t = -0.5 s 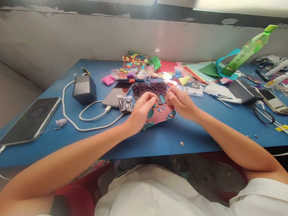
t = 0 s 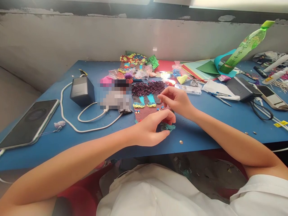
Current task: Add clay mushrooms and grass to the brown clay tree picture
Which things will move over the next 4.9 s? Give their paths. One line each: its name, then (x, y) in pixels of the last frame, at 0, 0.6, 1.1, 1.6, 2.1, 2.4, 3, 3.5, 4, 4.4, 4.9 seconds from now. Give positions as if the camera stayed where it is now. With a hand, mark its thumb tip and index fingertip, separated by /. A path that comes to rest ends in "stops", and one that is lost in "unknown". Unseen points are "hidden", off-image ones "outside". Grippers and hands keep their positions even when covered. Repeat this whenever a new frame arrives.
teal clay lump: (167, 126) (158, 115) (146, 106) (145, 108) (146, 108) (146, 108) hidden hidden hidden hidden (132, 91)
left hand: (167, 132)/(173, 127) (160, 111)/(163, 105) (146, 101)/(152, 97) (149, 103)/(154, 98) (150, 102)/(154, 99) (150, 102)/(154, 99) (140, 102)/(143, 107) (135, 96)/(134, 95) (132, 92)/(133, 93) (127, 88)/(128, 88) (129, 75)/(139, 90)
right hand: (156, 97)/(161, 99) (159, 92)/(161, 94) (160, 96)/(161, 97) (160, 99)/(163, 104) (162, 100)/(162, 104) (159, 96)/(158, 76) (157, 104)/(165, 111) (158, 107)/(167, 114) (159, 108)/(166, 113) (159, 107)/(166, 113) (158, 105)/(159, 108)

